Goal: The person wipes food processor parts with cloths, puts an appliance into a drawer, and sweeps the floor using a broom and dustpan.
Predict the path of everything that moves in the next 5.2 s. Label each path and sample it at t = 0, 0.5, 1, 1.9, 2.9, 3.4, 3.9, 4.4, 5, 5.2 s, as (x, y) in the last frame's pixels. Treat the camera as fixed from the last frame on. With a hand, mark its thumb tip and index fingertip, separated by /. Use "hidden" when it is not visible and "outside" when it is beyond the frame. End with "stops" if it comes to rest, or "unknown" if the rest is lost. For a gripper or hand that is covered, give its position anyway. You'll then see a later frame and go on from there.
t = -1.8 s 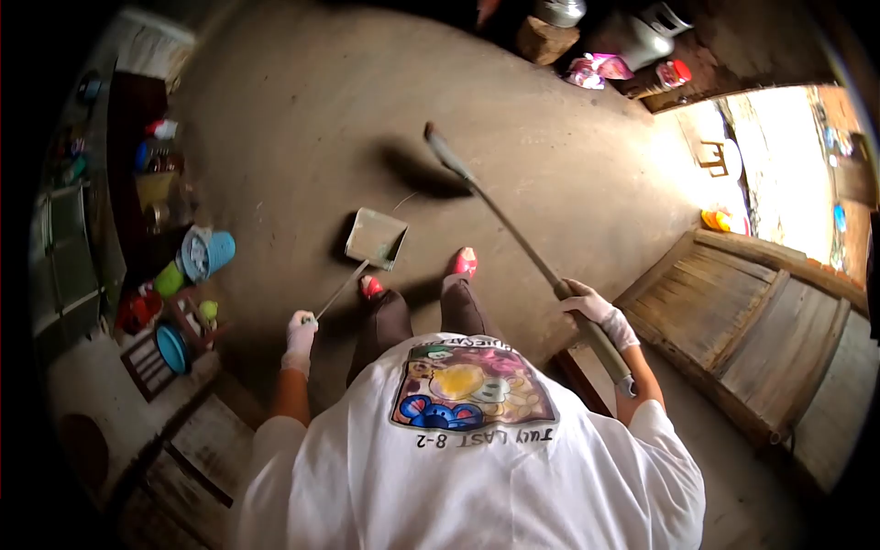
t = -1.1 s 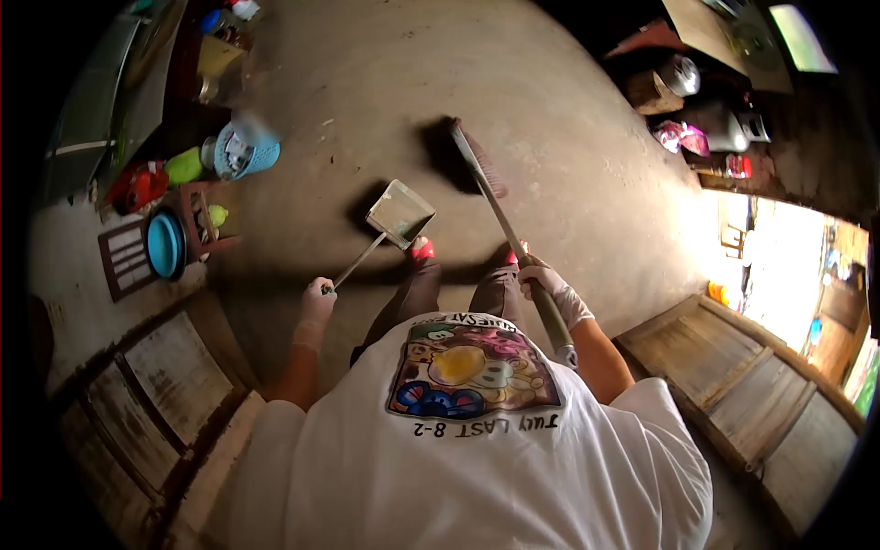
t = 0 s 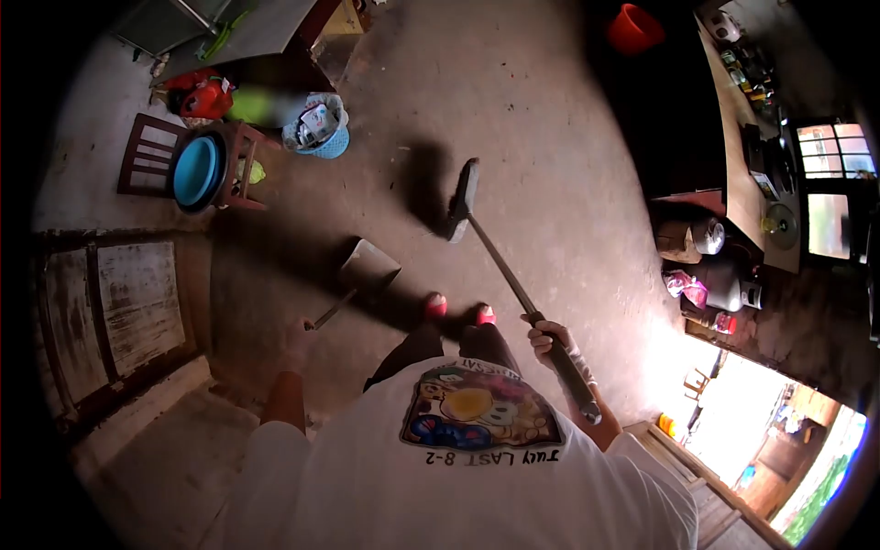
long-handled broom: (496, 257) (614, 216) (538, 175) (477, 131) (556, 65) (537, 30) (533, 4) (490, 19) outside (441, 5)
long-handled dustpan: (369, 269) (377, 242) (361, 219) (307, 171) (374, 115) (416, 80) (406, 71) (395, 90) stops
left hand: (313, 332)/(310, 326) (316, 321)/(311, 317) (301, 299)/(297, 297) (247, 261)/(246, 256) (306, 191)/(303, 191) (346, 153)/(341, 152) (356, 136)/(351, 140) (356, 154)/(349, 154) (379, 148)/(371, 148) (385, 147)/(375, 148)
right hand: (543, 323)/(530, 317) (608, 238)/(610, 243) (563, 228)/(564, 224) (474, 177)/(481, 170) (557, 95)/(558, 92) (588, 59)/(578, 58) (531, 22)/(533, 26) (539, 34)/(532, 35) outside (451, 23)/(453, 21)

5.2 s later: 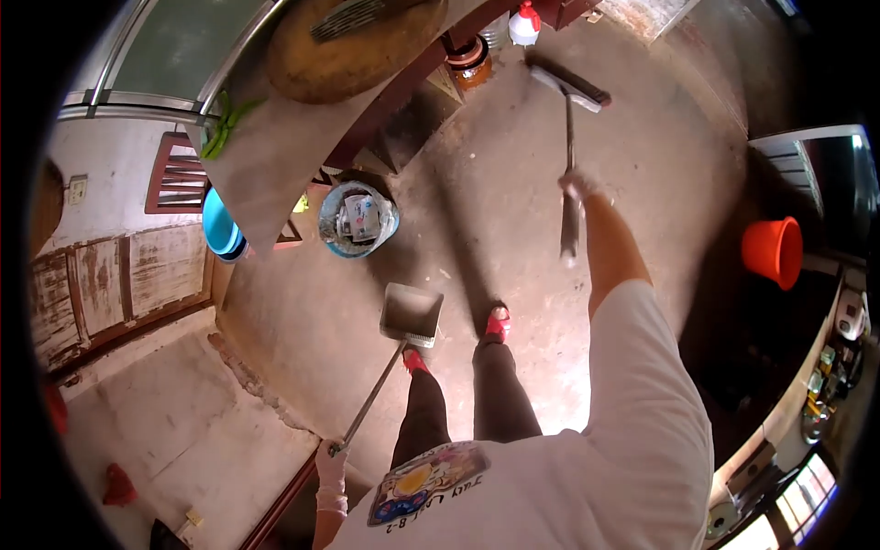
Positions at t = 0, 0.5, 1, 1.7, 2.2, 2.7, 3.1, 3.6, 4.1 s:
long-handled broom: (571, 144) (555, 318) (663, 179) (560, 332) (526, 233) (451, 371) (420, 334) (429, 407) (622, 344)
long-handled dustpan: (411, 316) (429, 318) (438, 308) (430, 332) (407, 340) (356, 379) (322, 397) (323, 396) (358, 379)
left hand: (347, 448)/(339, 443) (341, 426)/(337, 421) (349, 432)/(346, 426) (344, 431)/(340, 427) (338, 447)/(334, 443) (315, 454)/(311, 450) (300, 459)/(297, 455) (303, 453)/(299, 449) (306, 454)/(302, 450)
right hand: (565, 187)/(569, 183) (605, 408)/(604, 374) (648, 216)/(648, 215) (604, 415)/(603, 378) (531, 280)/(534, 268) (505, 440)/(503, 414) (440, 384)/(443, 372) (468, 484)/(480, 455) (598, 373)/(599, 374)

